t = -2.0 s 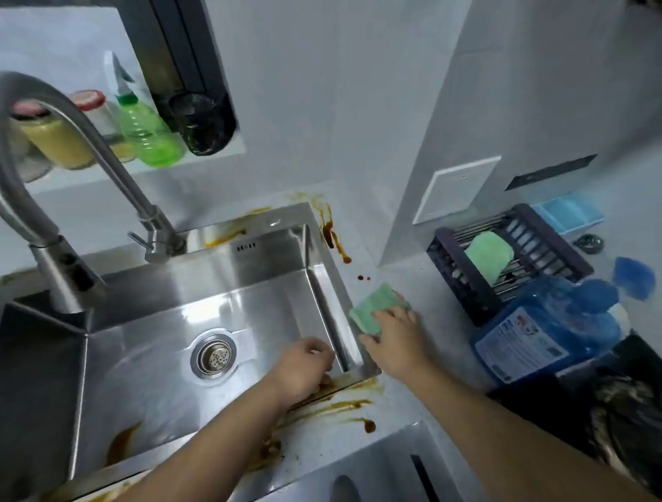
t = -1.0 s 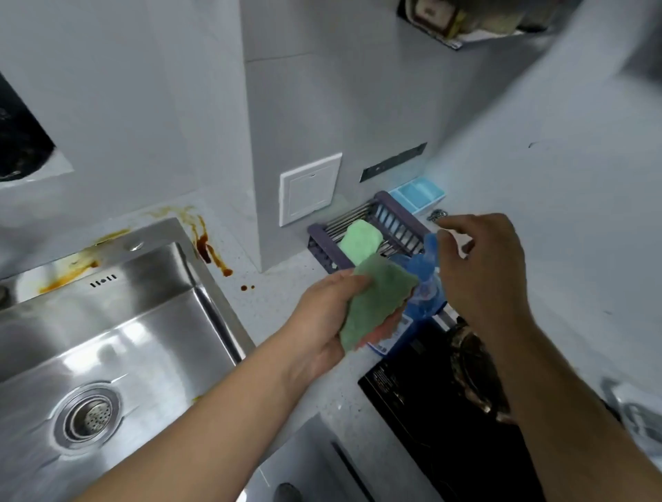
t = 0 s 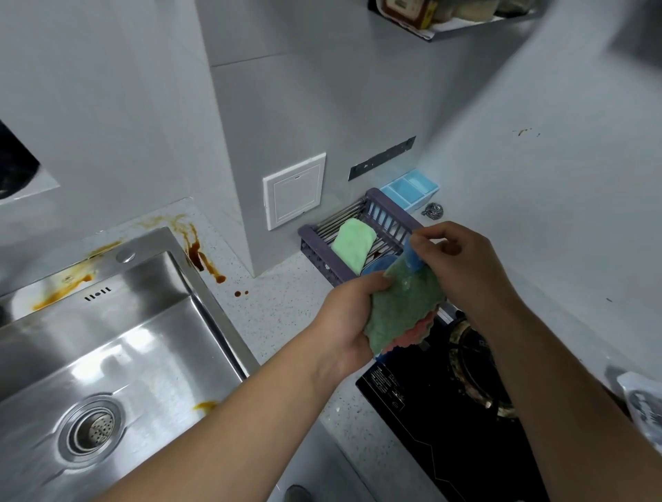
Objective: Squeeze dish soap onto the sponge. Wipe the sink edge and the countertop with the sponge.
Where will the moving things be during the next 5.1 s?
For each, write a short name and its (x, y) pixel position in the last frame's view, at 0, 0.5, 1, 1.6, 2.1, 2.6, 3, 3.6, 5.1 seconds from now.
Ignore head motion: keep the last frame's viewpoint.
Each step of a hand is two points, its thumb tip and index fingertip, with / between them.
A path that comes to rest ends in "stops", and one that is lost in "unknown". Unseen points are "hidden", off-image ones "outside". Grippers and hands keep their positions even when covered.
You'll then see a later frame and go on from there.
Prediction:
green and pink sponge cloth: (403, 307) (286, 342) (247, 289) (254, 348) (233, 308) (214, 280) (211, 273) (199, 251) (138, 224)
left hand: (394, 282)/(423, 291) (267, 322)/(290, 317) (202, 349)/(209, 343) (193, 375)/(202, 370) (203, 353)/(213, 343) (186, 319)/(193, 313) (185, 301)/(192, 295) (190, 304)/(194, 298) (111, 303)/(92, 277)
right hand: (412, 234)/(409, 235) (316, 300)/(314, 301) (238, 290)/(243, 290) (251, 359)/(251, 325) (221, 318)/(227, 286) (197, 303)/(204, 274) (200, 298)/(201, 270) (187, 270)/(189, 242) (114, 243)/(120, 222)

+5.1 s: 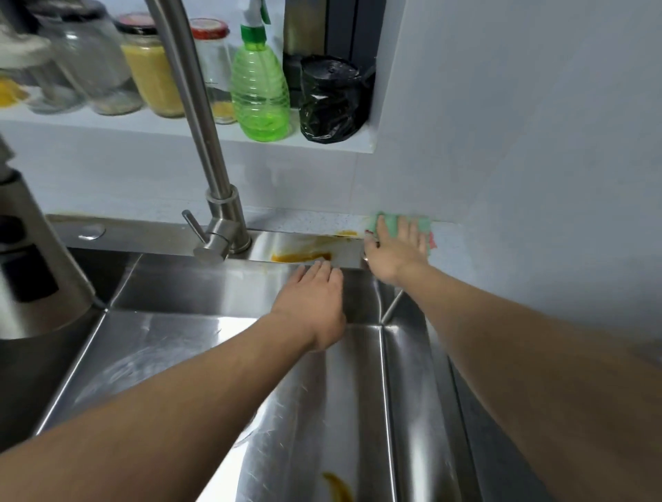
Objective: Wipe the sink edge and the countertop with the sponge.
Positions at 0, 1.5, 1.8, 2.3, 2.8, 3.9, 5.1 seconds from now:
green and pink sponge cloth: (400, 228) (340, 269) (361, 259) (486, 428) hidden outside outside
left hand: (342, 304)/(338, 262) (260, 288)/(257, 253) (271, 296)/(263, 247) (295, 353)/(287, 310) outside outside outside
right hand: (369, 235)/(382, 215) (369, 280)/(341, 239) (373, 279)/(365, 239) (506, 428)/(477, 420) outside outside outside

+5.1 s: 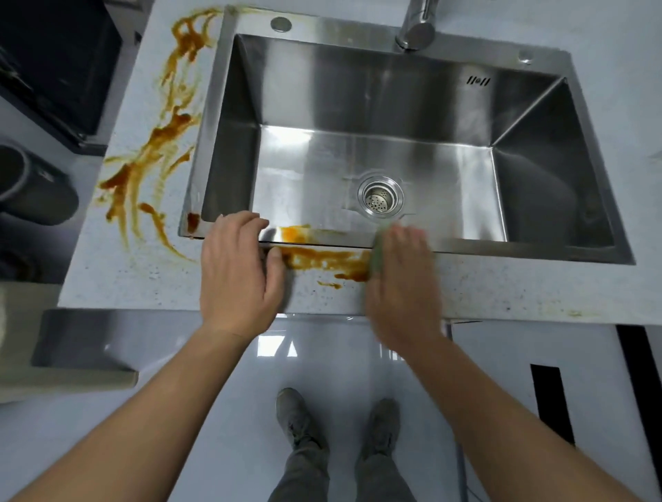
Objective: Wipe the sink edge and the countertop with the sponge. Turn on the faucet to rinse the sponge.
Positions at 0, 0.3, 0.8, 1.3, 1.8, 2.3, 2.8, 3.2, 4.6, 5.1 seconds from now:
green and pink sponge cloth: (379, 257) (410, 249) (347, 256) (342, 251) (215, 224) (168, 242) (121, 223) (127, 133) (431, 132) (408, 157)
left hand: (273, 246)/(264, 228) (268, 246)/(263, 226) (258, 245)/(251, 214) (148, 209)/(145, 177) (51, 150)/(62, 132) (61, 134)/(73, 125) (55, 118)/(80, 114) (69, 56)/(85, 61) unknown
right hand: (380, 268)/(391, 232) (414, 276)/(424, 232) (346, 272)/(356, 226) (333, 266)/(351, 228) (204, 237)/(230, 200) (146, 282)/(152, 258) (99, 261)/(109, 225) (122, 151)/(132, 126) (443, 109)/(433, 106) (416, 128)/(392, 135)

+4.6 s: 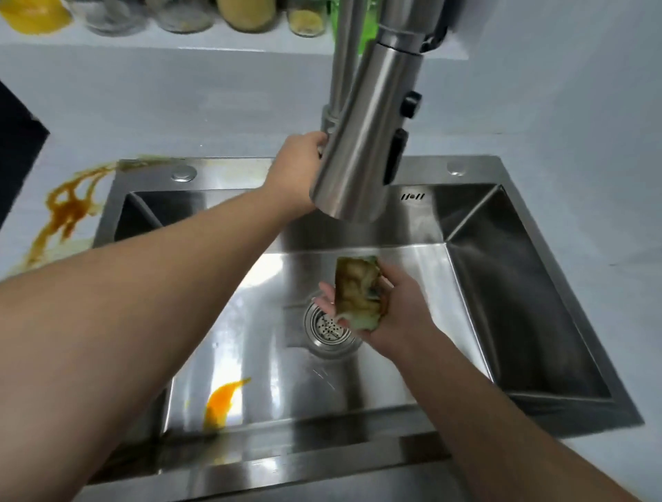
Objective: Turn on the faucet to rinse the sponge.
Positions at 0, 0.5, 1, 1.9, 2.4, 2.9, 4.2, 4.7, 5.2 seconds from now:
green and pink sponge cloth: (358, 293) (342, 309) (321, 329) (310, 327) (305, 327) (283, 351) hidden (317, 339) (333, 328)
right hand: (370, 257)/(353, 270) (346, 275)/(320, 283) (319, 296)/(299, 304) (305, 292)/(281, 311) (292, 311)/(282, 319) (289, 316)/(285, 324) unknown

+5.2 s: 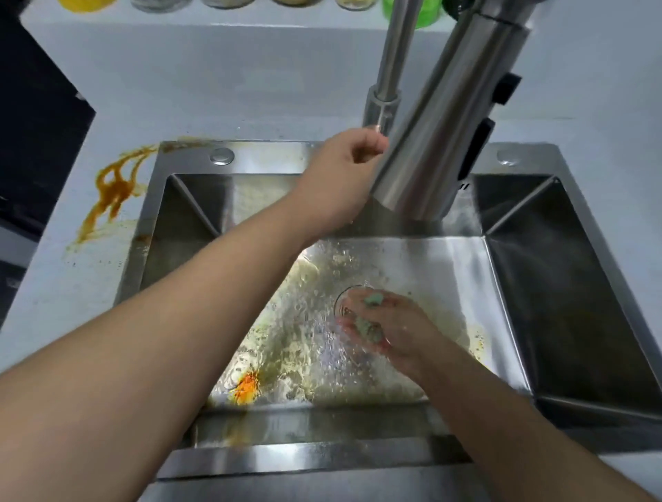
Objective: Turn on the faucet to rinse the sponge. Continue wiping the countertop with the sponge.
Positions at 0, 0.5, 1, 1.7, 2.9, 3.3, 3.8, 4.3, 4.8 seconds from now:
green and pink sponge cloth: (370, 318) (366, 300) (342, 330) (274, 337) (31, 305) (24, 346) (100, 184) (157, 136) (139, 137)
left hand: (389, 171)/(397, 167) (307, 293)/(317, 304) (319, 342)/(324, 332) (232, 322)/(256, 310) outside/(65, 284) outside (9, 179)/(33, 184) (34, 152)/(62, 154) (58, 163)/(70, 154)
right hand: (346, 308)/(345, 299) (350, 273)/(351, 304) (332, 315)/(327, 310) (319, 332)/(297, 337) (100, 326)/outside (49, 369)/(50, 330) (55, 227)/(77, 190) (120, 152)/(127, 126) (102, 157)/(109, 131)

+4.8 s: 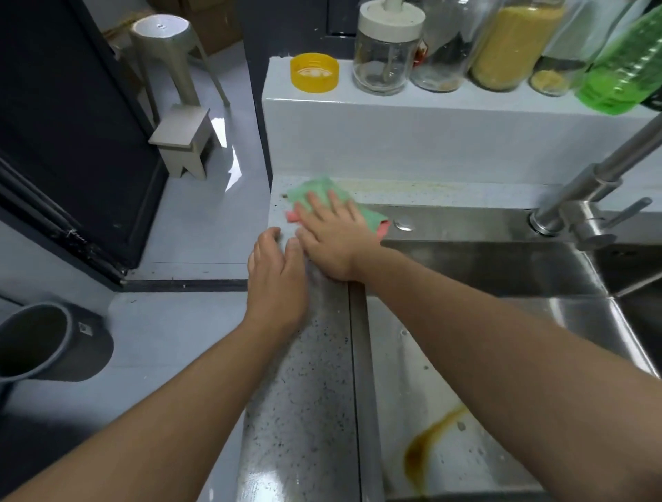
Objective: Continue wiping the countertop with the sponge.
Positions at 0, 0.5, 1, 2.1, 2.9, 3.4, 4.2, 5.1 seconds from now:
green and pink sponge cloth: (333, 207) (458, 205) (306, 205) (499, 199) (309, 263) (303, 375) outside outside
left hand: (290, 238)/(280, 225) (345, 270)/(301, 240) (349, 279)/(296, 230) (351, 284)/(299, 235) (218, 330)/(232, 342) (213, 448)/(229, 449) outside outside
right hand: (302, 227)/(297, 199) (423, 196)/(426, 185) (298, 199)/(293, 201) (467, 195)/(467, 181) (285, 283)/(276, 249) (279, 431)/(264, 367) outside outside

